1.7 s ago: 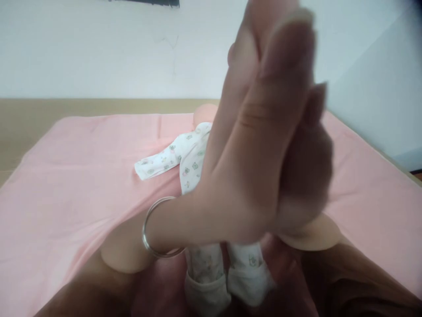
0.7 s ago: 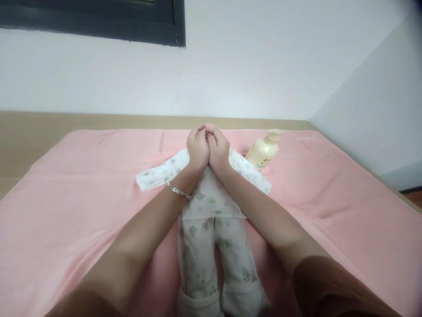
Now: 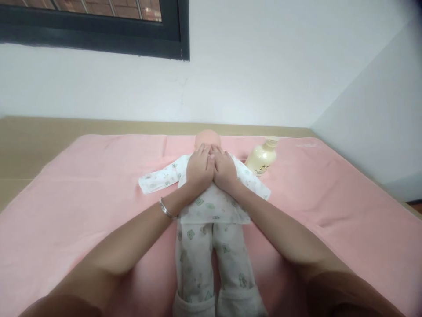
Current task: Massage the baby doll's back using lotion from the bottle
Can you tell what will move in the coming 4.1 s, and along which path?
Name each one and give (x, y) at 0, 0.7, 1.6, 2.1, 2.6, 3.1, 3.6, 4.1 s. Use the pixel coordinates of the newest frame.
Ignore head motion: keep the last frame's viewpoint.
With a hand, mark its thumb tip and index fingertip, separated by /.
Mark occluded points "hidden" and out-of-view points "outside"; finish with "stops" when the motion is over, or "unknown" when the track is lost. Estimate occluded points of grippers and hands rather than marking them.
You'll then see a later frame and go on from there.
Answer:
left hand: (211, 156)/(213, 149) (199, 165)/(202, 154) (199, 165)/(202, 156) (199, 165)/(201, 155) (200, 166)/(202, 155) (200, 165)/(203, 157) (213, 169)/(213, 154) (207, 166)/(204, 154)
right hand: (211, 159)/(207, 149) (205, 178)/(195, 168) (207, 166)/(199, 159) (204, 171)/(196, 161) (209, 165)/(204, 155) (205, 175)/(204, 159) (213, 161)/(211, 150) (213, 164)/(214, 152)

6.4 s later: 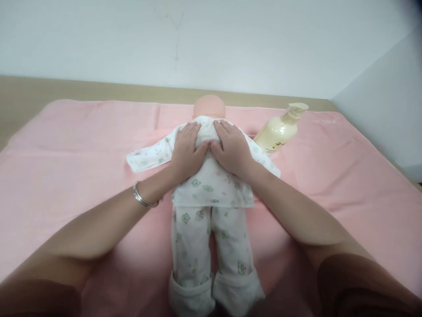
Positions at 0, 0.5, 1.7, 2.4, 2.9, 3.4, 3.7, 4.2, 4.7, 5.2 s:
left hand: (206, 140)/(201, 126) (206, 142)/(201, 127) (206, 141)/(208, 134) (207, 142)/(211, 129) (204, 139)/(204, 124) (204, 139)/(203, 125) (203, 140)/(204, 126) (204, 140)/(198, 127) (203, 138)/(207, 146) (205, 141)/(203, 154)
right hand: (214, 140)/(215, 123) (214, 140)/(214, 123) (211, 138)/(215, 127) (214, 136)/(218, 125) (212, 140)/(209, 124) (213, 139)/(214, 121) (212, 141)/(221, 127) (212, 138)/(216, 125) (213, 145)/(218, 138) (213, 136)/(216, 131)

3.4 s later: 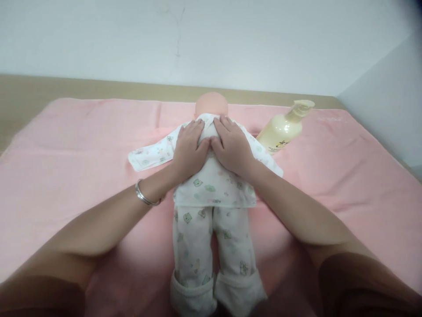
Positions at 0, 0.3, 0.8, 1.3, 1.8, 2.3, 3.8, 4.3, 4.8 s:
left hand: (207, 137)/(205, 123) (206, 139)/(206, 124) (206, 138)/(200, 125) (205, 136)/(209, 144) (207, 139)/(205, 152) (203, 128)/(206, 134) (203, 135)/(206, 124) unknown
right hand: (215, 137)/(217, 119) (215, 139)/(223, 125) (214, 136)/(218, 123) (215, 143)/(221, 136) (215, 134)/(218, 129) (217, 142)/(215, 136) (223, 131)/(221, 103) (213, 150)/(197, 132) (212, 149)/(201, 131)

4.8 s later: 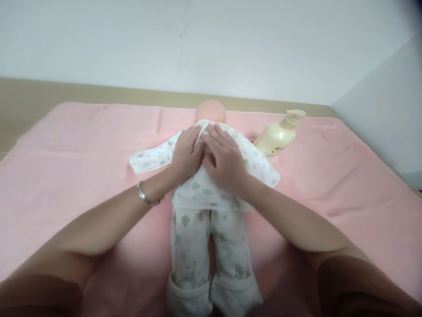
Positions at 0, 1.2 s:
left hand: (202, 139)/(208, 139) (206, 139)/(206, 124)
right hand: (210, 153)/(200, 137) (268, 100)/(268, 120)

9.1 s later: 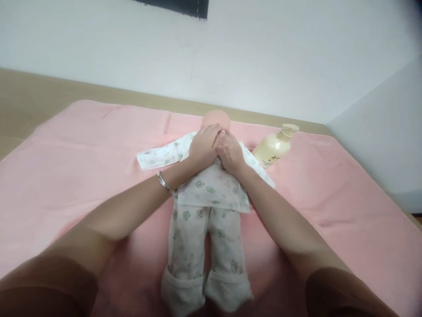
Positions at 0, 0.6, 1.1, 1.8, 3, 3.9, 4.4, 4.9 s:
left hand: (220, 134)/(224, 132) (202, 143)/(209, 135) (202, 144)/(207, 135) (202, 144)/(208, 135) (202, 143)/(202, 133) (208, 146)/(209, 141) (205, 144)/(207, 137) (207, 144)/(206, 134)
right hand: (217, 145)/(205, 142) (207, 157)/(203, 141) (209, 152)/(215, 136) (206, 156)/(211, 140) (211, 149)/(219, 132) (216, 145)/(221, 138) (214, 149)/(219, 144) (215, 146)/(219, 143)

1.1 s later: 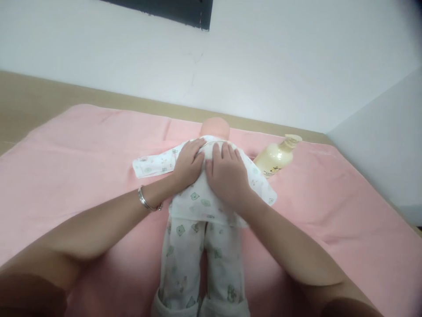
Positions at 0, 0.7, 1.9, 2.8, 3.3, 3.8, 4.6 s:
right hand: (208, 162)/(215, 145) (206, 166)/(211, 149) (211, 158)/(219, 141) (216, 155)/(221, 146) (214, 159)/(219, 153) (215, 156)/(220, 152) (215, 160)/(217, 152)

